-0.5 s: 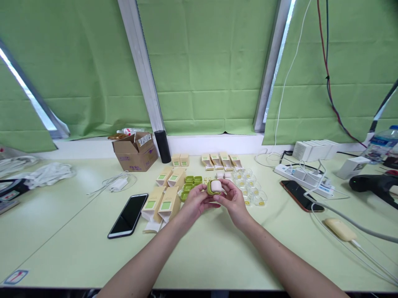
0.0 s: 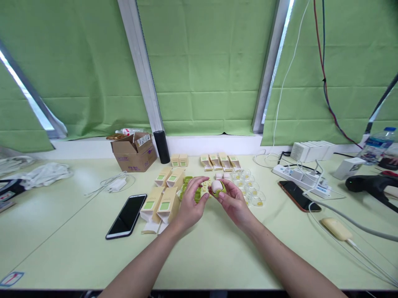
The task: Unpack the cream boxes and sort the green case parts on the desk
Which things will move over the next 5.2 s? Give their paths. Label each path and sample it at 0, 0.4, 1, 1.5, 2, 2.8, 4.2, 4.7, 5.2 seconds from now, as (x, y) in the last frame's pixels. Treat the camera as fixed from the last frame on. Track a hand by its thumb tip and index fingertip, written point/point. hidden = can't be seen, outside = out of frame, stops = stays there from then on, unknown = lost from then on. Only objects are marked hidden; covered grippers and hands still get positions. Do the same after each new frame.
green case shell: (216, 190) (218, 188) (216, 186) (216, 188) (216, 188) (215, 189) (240, 176) (237, 177) (234, 178)
white rounded case insert: (217, 186) (213, 192) (212, 191) (213, 192) (214, 193) (208, 189) (221, 191) (225, 196) (225, 197)
left hand: (209, 193)/(209, 180) (211, 198)/(213, 189) (212, 195)/(215, 186) (211, 196)/(218, 186) (211, 196)/(218, 188) (210, 191)/(213, 185) (220, 196)/(223, 197) (222, 197)/(224, 200) (223, 197)/(225, 200)
right hand: (219, 193)/(218, 181) (215, 195)/(221, 178) (216, 189)/(211, 179) (215, 190)/(211, 183) (215, 192)/(210, 183) (212, 196)/(211, 182) (241, 178)/(242, 172) (239, 179)/(240, 173) (236, 180)/(238, 174)

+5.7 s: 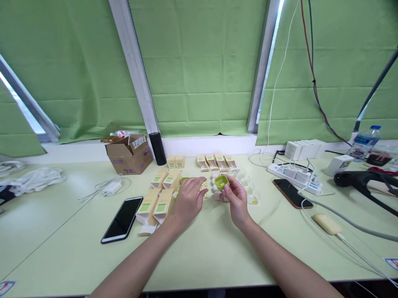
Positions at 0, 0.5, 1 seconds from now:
green case shell: (221, 182) (211, 190) (208, 187)
left hand: (205, 189)/(208, 180) (205, 197)/(207, 188) (203, 189)/(207, 197)
right hand: (225, 184)/(223, 176) (214, 195)/(215, 183) (209, 200)/(211, 182)

